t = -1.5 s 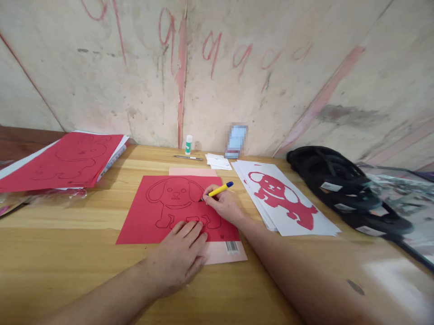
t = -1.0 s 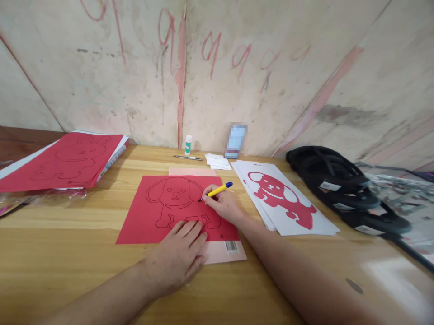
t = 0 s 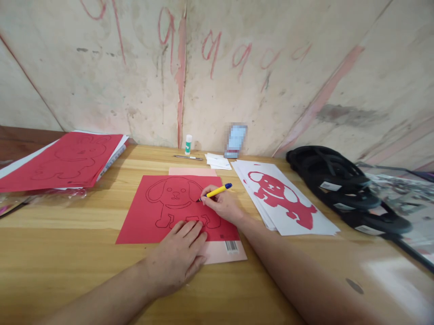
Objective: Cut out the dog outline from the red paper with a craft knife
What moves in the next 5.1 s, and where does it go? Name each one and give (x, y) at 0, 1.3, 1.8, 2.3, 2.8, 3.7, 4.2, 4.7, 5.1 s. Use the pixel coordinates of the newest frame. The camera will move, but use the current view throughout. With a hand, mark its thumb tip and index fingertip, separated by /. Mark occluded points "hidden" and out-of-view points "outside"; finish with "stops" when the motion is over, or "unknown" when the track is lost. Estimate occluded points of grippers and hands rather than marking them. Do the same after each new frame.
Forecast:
yellow craft knife with blue cap: (216, 191) (214, 193) (215, 193) (215, 193) (214, 194) (213, 194) (212, 194) (215, 189) (220, 180)
left hand: (205, 256)/(208, 236) (205, 256)/(208, 236) (205, 256)/(209, 237) (206, 255)/(209, 237) (206, 256)/(208, 237) (201, 247)/(203, 227) (188, 227)/(189, 213) stops
right hand: (202, 198)/(203, 198) (201, 199)/(201, 199) (201, 199)/(201, 199) (201, 199)/(201, 199) (200, 200)/(199, 199) (200, 200)/(199, 199) (200, 199)/(199, 199) (201, 195)/(201, 196) (206, 183)/(207, 185)

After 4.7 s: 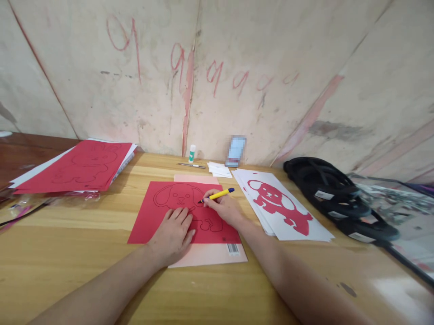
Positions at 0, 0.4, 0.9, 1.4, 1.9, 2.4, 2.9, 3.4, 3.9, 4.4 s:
yellow craft knife with blue cap: (218, 195) (223, 187) (217, 178) (213, 181) stops
right hand: (205, 200)/(206, 201) (210, 190)/(211, 191) (205, 182)/(206, 184) (202, 185)/(203, 186) stops

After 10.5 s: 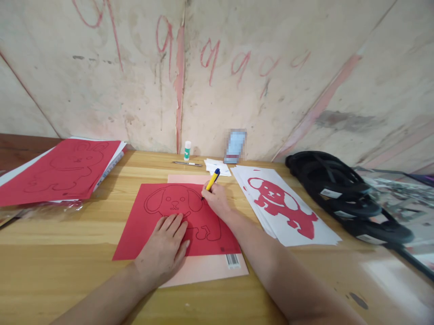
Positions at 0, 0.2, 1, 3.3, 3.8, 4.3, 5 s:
yellow craft knife with blue cap: (212, 181) (211, 181) (211, 182) (220, 189) (223, 186) (223, 181) (222, 173)
red paper with dog outline: (177, 218) (177, 218) (177, 218) (187, 212) (194, 207) stops
left hand: (186, 239)/(188, 224) (186, 240)/(189, 224) (186, 239)/(189, 224) (154, 189)/(144, 180) (161, 197)/(153, 185) (175, 205)/(173, 191) (183, 213)/(186, 202)
right hand: (203, 192)/(204, 193) (204, 192)/(204, 194) (204, 192)/(205, 195) (219, 186)/(214, 181) (227, 182)/(220, 177) unknown

